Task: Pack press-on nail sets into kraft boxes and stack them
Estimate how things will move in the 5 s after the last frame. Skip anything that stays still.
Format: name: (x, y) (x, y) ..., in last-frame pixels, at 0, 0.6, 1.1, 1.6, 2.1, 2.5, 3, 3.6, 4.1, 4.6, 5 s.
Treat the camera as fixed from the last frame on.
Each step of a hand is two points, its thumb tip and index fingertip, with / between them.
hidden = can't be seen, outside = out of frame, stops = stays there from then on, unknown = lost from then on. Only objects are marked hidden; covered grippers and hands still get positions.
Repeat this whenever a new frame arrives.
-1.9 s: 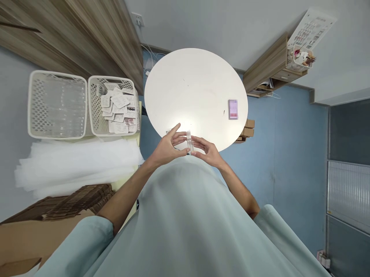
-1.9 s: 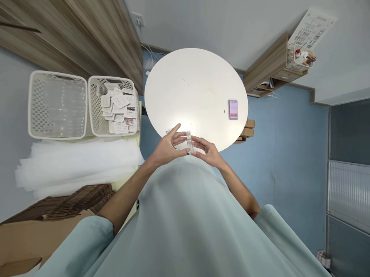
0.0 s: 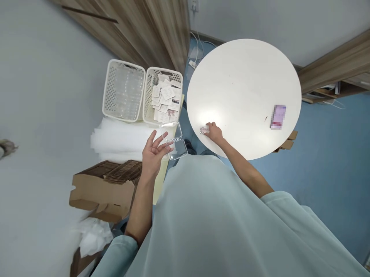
clear plastic hinged case: (174, 140) (179, 144) (218, 137) (234, 141) (235, 144) (233, 146) (228, 149) (227, 145) (228, 141) (213, 136) (204, 133)
press-on nail set card: (205, 130) (209, 131) (236, 140) (235, 151) (235, 155) (232, 158) (229, 152) (228, 146) (228, 142) (213, 136) (204, 133)
left hand: (171, 146)/(156, 128) (175, 151)/(163, 131) (217, 146)/(207, 118) (233, 151)/(225, 121) (233, 151)/(225, 123) (230, 152)/(224, 127) (219, 138)/(218, 124) (222, 141)/(220, 122) (223, 145)/(215, 127) (211, 141)/(204, 130) (201, 135)/(198, 133)
right hand: (205, 133)/(207, 126) (213, 132)/(213, 129) (241, 144)/(244, 138) (240, 153)/(240, 147) (245, 149)/(245, 142) (252, 128)/(243, 132) (247, 148)/(241, 142) (235, 159)/(236, 153) (235, 151)/(232, 154) (217, 142)/(217, 147) (207, 138)/(208, 141)

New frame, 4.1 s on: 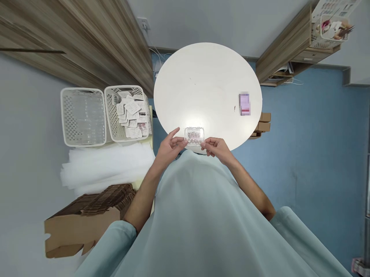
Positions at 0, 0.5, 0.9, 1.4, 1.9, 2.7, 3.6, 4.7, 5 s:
clear plastic hinged case: (194, 136) (184, 136) (180, 137) stops
press-on nail set card: (194, 137) (184, 136) (180, 137) stops
white foam wrap sheet: hidden hidden hidden hidden (91, 167) (80, 170) (150, 122) (204, 116) (203, 117)
left hand: (188, 141)/(181, 127) (182, 141)/(176, 134) (178, 140)/(176, 139) (176, 142)/(175, 139) (125, 165)/(119, 162) (115, 170)/(116, 167) (165, 140)/(154, 132) (206, 123)/(204, 123) unknown
right hand: (200, 143)/(202, 147) (187, 141)/(191, 145) (184, 140)/(186, 143) (185, 141)/(186, 143) (156, 147)/(158, 148) (123, 165)/(124, 162) (173, 127)/(175, 129) (211, 126)/(211, 127) (207, 127)/(207, 128)

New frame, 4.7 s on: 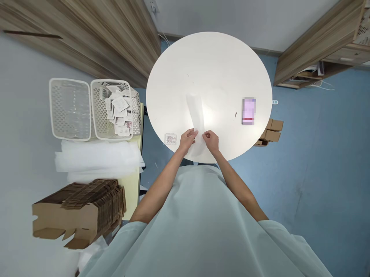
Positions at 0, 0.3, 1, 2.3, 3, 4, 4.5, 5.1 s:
clear plastic hinged case: (171, 139) (171, 139) (171, 139) (198, 142) (197, 143) hidden hidden hidden
press-on nail set card: (171, 139) (171, 139) (171, 139) (198, 143) (198, 143) hidden hidden hidden
right hand: (204, 135)/(204, 135) (199, 135)/(199, 136) (212, 132)/(214, 134) (216, 135)/(219, 133) (205, 146)/(206, 149) (201, 143)/(203, 142) stops

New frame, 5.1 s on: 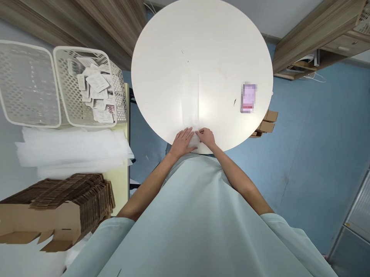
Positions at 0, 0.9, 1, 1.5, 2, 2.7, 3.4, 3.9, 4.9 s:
white foam wrap sheet: (191, 110) (187, 113) (187, 111) (185, 107) (184, 107) (188, 116) (187, 115) (188, 128) (186, 124)
left hand: (195, 145)/(196, 132) (189, 141)/(191, 133) (189, 138)/(188, 131) (185, 127)/(178, 121) (188, 129)/(189, 120) (187, 131)/(185, 133) (186, 128)/(189, 118) (188, 140)/(187, 130) (185, 126)/(182, 125)
right hand: (196, 131)/(198, 134) (201, 137)/(195, 131) (199, 134)/(195, 130) (196, 126)/(197, 122) (195, 130)/(188, 121) (195, 130)/(195, 128) (194, 128)/(189, 118) (194, 139)/(192, 132) (191, 121)/(190, 119)

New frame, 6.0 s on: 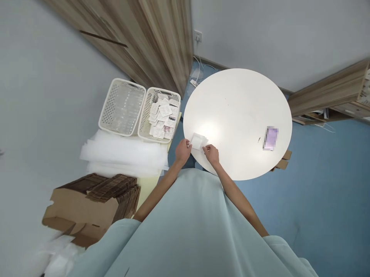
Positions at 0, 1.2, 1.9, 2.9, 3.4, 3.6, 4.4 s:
kraft cardboard box: (79, 213) (79, 213) (87, 213) (56, 224) (205, 156) (228, 150) (229, 147)
left hand: (191, 145)/(190, 143) (114, 216)/(112, 211) (109, 215)/(116, 209) outside/(59, 276) (203, 186)/(218, 181) (225, 170)/(237, 167) (214, 164)/(218, 154)
right hand: (203, 147)/(204, 149) (148, 197)/(152, 194) (118, 219)/(118, 216) (69, 271)/(94, 236) (239, 179)/(237, 178) (253, 168)/(251, 168) (247, 157)/(251, 150)

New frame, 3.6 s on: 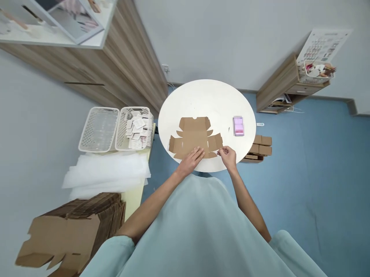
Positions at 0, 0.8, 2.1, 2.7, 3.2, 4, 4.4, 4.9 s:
kraft cardboard box: (195, 140) (205, 142) stops
left hand: (196, 159)/(206, 152) (194, 162)/(197, 151) (193, 153)/(195, 147) (190, 151)/(187, 147) (198, 151)/(196, 151) stops
right hand: (219, 149)/(219, 150) (220, 145)/(223, 139) (208, 156)/(211, 138) (208, 156)/(211, 138) (208, 157)/(211, 138) (209, 156)/(212, 139) (225, 153)/(224, 154) (217, 152)/(217, 153)

